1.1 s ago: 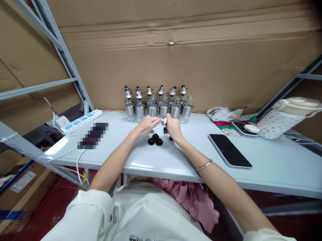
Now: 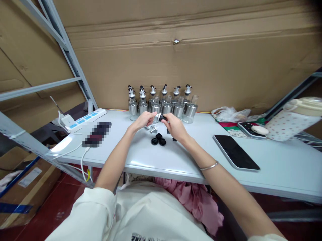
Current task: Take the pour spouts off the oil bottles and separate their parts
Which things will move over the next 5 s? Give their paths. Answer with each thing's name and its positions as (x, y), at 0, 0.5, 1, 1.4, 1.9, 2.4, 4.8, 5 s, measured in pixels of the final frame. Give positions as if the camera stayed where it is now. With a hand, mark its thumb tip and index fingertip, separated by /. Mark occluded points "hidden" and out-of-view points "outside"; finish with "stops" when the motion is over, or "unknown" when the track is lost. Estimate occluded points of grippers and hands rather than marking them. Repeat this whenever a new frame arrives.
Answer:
silver pour spout top: (157, 118) (157, 119) (149, 116) (148, 122) (150, 126) (151, 124) (149, 122) (149, 122)
round black spout stopper: (162, 118) (162, 119) (168, 117) (167, 118) (164, 126) (165, 136) hidden hidden
left hand: (158, 112)/(148, 121) (156, 113)/(150, 122) (147, 118)/(146, 120) (147, 121)/(147, 122) (151, 121)/(148, 123) (152, 123)/(150, 124) (176, 135)/(181, 136) (175, 135)/(180, 137)
right hand: (162, 120)/(161, 119) (164, 123)/(162, 121) (170, 120)/(168, 117) (168, 121)/(166, 118) (165, 127)/(162, 125) (168, 138)/(164, 137) (163, 134)/(165, 134) (163, 134)/(166, 134)

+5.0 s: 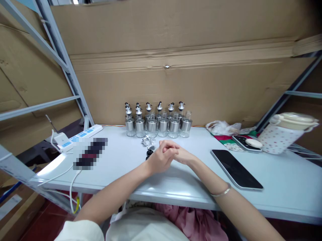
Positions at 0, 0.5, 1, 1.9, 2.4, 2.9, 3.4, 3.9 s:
glass oil bottle with steel sleeve: (140, 126) (140, 126) (140, 124) (169, 133) (172, 147) (178, 151) (168, 139) (161, 130)
silver pour spout with black stopper: (139, 111) (139, 111) (139, 110) (163, 112) (166, 114) (169, 113) (161, 110) (153, 111)
black spout lever: (138, 107) (138, 107) (139, 106) (162, 104) (166, 107) (168, 105) (156, 110) (153, 108)
small black spout cap: hidden hidden hidden (160, 101) (168, 103) (169, 102) (152, 105) (153, 104)
left hand: (172, 154)/(178, 156) (173, 151)/(177, 147) (141, 114)/(136, 109) (178, 107)/(168, 110) (184, 118)/(172, 122) (181, 113)/(173, 121) (175, 108)/(165, 110) (162, 113)/(156, 112)
right hand: (161, 153)/(164, 152) (161, 150)/(165, 148) (171, 127)/(178, 140) (159, 141)/(169, 126) (178, 165)/(164, 155) (193, 168)/(170, 162) (167, 153)/(160, 145) (164, 135)/(163, 131)

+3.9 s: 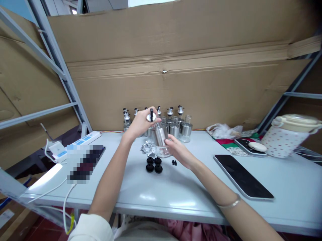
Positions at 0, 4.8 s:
glass oil bottle with steel sleeve: (160, 137) (140, 133)
silver pour spout with black stopper: (151, 117) (170, 145)
black spout lever: (151, 114) (171, 142)

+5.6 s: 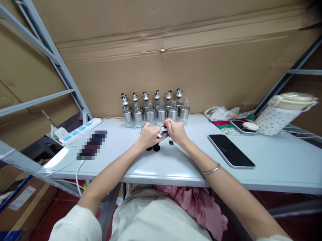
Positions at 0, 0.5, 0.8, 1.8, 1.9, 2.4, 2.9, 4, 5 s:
silver pour spout with black stopper: (161, 133) (148, 128) (146, 128) (147, 128) (147, 128) (148, 129) (149, 130) (156, 135) (153, 132)
small black spout cap: hidden (151, 123) (147, 122) (149, 123) (149, 123) (150, 123) (151, 124) (160, 131) (169, 136)
left hand: (165, 134)/(159, 135) (155, 129)/(147, 131) (153, 128)/(144, 131) (153, 130)/(143, 133) (153, 130)/(144, 133) (154, 131)/(145, 133) (156, 132)/(147, 134) (162, 140)/(154, 139) (158, 135)/(156, 130)
right hand: (166, 120)/(164, 126) (173, 131)/(173, 132) (172, 131)/(171, 134) (171, 131)/(167, 132) (172, 132)/(166, 133) (171, 133)/(163, 134) (171, 133)/(162, 135) (159, 129)/(165, 133) (168, 136)/(173, 136)

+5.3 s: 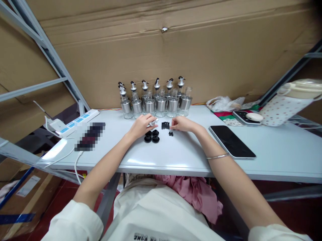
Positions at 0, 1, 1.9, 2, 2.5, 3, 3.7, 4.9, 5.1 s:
small black spout cap: (171, 128) (169, 131) (169, 133) stops
right hand: (171, 128)/(174, 128) (169, 131)/(171, 133) (167, 135)/(171, 134) (167, 135)/(171, 134) (167, 135)/(170, 134) (168, 134)/(174, 133) (168, 134)/(178, 132) (165, 136)/(176, 134) (165, 136)/(173, 133)

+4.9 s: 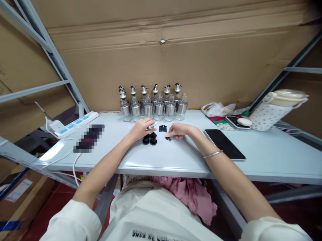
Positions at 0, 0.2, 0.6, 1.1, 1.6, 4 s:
silver pour spout with black stopper: (151, 126) (151, 126) (151, 126) (151, 127) (154, 127) (162, 131)
right hand: (163, 138)/(173, 136) (163, 138)/(170, 136) (163, 138)/(169, 135) (163, 135)/(169, 135) (161, 119)/(164, 120) (161, 127)/(164, 130)

